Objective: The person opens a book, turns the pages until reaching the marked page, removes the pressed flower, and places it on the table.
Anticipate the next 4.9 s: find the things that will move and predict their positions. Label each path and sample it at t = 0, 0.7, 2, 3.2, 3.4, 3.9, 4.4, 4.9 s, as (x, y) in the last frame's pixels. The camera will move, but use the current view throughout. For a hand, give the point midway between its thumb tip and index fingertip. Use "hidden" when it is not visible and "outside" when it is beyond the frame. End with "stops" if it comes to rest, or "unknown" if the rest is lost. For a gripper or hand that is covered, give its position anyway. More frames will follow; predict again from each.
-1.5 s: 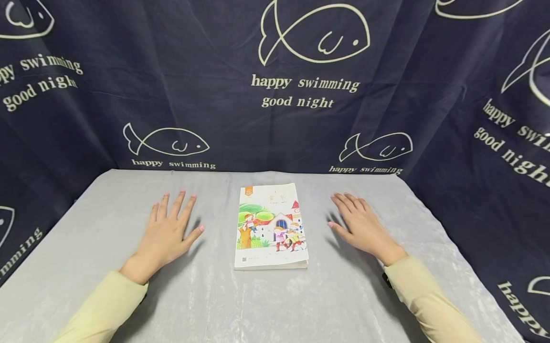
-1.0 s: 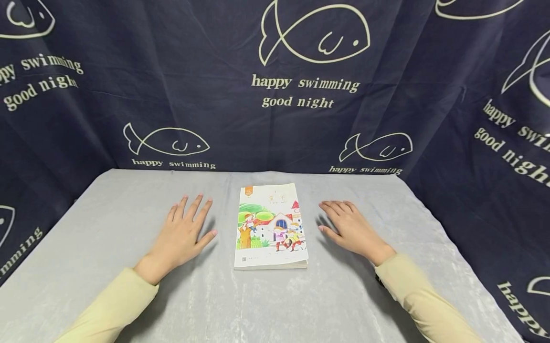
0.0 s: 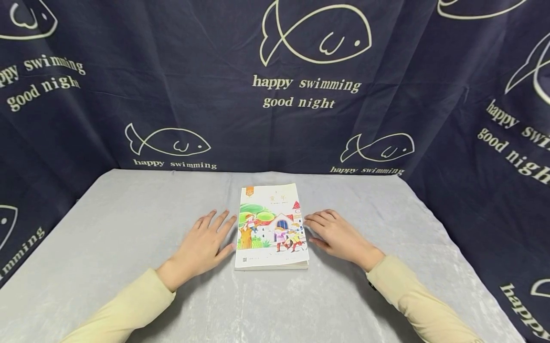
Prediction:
left hand: (240, 231) (250, 240) (259, 253) (257, 250) (257, 247) (255, 243) (249, 239) (246, 236)
right hand: (311, 232) (307, 236) (302, 225) (303, 215) (302, 218) (300, 230) (298, 243) (297, 251)

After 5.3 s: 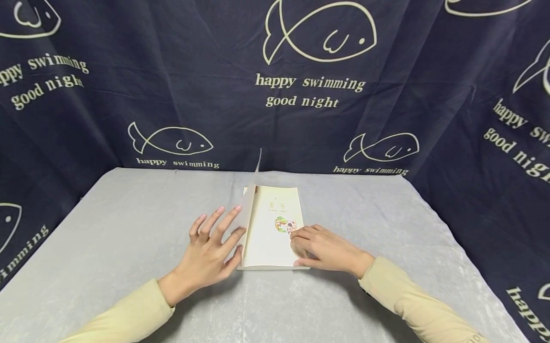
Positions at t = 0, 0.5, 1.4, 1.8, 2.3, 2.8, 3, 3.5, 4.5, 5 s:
illustrated paperback book: (270, 226) (264, 225) (249, 225) stops
left hand: (246, 240) (238, 240) (232, 240) (239, 243) (251, 250) (256, 257) (257, 259) (257, 257) (255, 246) (251, 236)
right hand: (298, 255) (299, 257) (303, 253) (306, 251) (303, 250) (304, 249) (304, 249) (304, 246) (303, 237) (303, 244)

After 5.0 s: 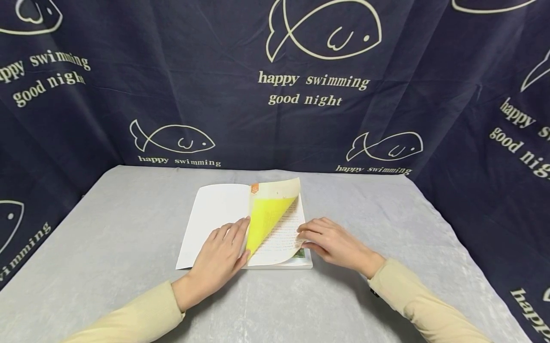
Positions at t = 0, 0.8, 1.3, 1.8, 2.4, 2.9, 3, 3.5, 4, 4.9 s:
left hand: (253, 236) (254, 239) (256, 245) (255, 245) (255, 248) (255, 250) (255, 250) (257, 253) (257, 252) (256, 244)
right hand: (305, 244) (309, 249) (309, 249) (307, 246) (305, 240) (304, 236) (304, 236) (301, 232) (301, 230) (305, 226)

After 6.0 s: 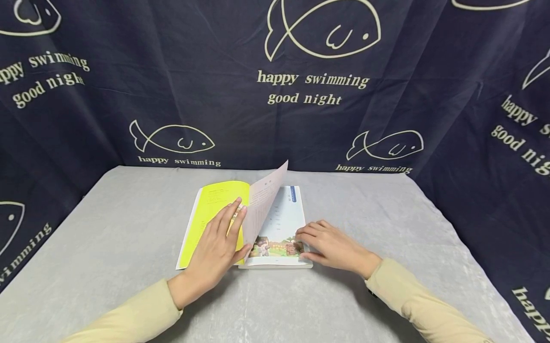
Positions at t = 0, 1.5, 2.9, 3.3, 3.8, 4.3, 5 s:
left hand: (251, 229) (249, 234) (252, 249) (255, 253) (254, 253) (252, 252) (253, 240)
right hand: (302, 251) (304, 254) (307, 241) (304, 236) (303, 232) (305, 227) (303, 236)

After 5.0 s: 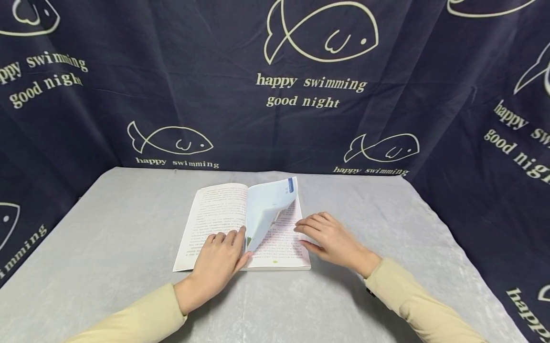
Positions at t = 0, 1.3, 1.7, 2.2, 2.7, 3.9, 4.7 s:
left hand: (252, 241) (249, 230) (250, 232) (250, 238) (251, 244) (253, 253) (252, 249)
right hand: (302, 237) (301, 257) (302, 259) (303, 260) (304, 255) (302, 240) (303, 237)

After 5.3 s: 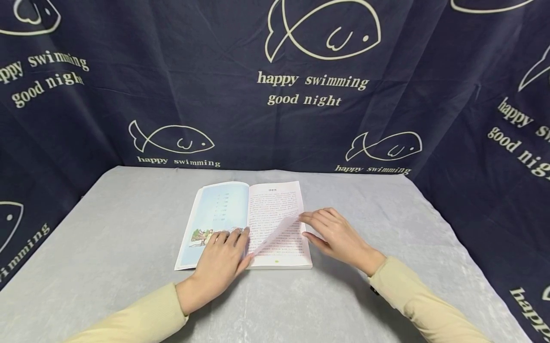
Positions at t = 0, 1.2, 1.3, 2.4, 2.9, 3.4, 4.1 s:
right hand: (306, 227) (303, 242) (303, 244) (303, 257) (305, 260) (307, 254) (307, 251)

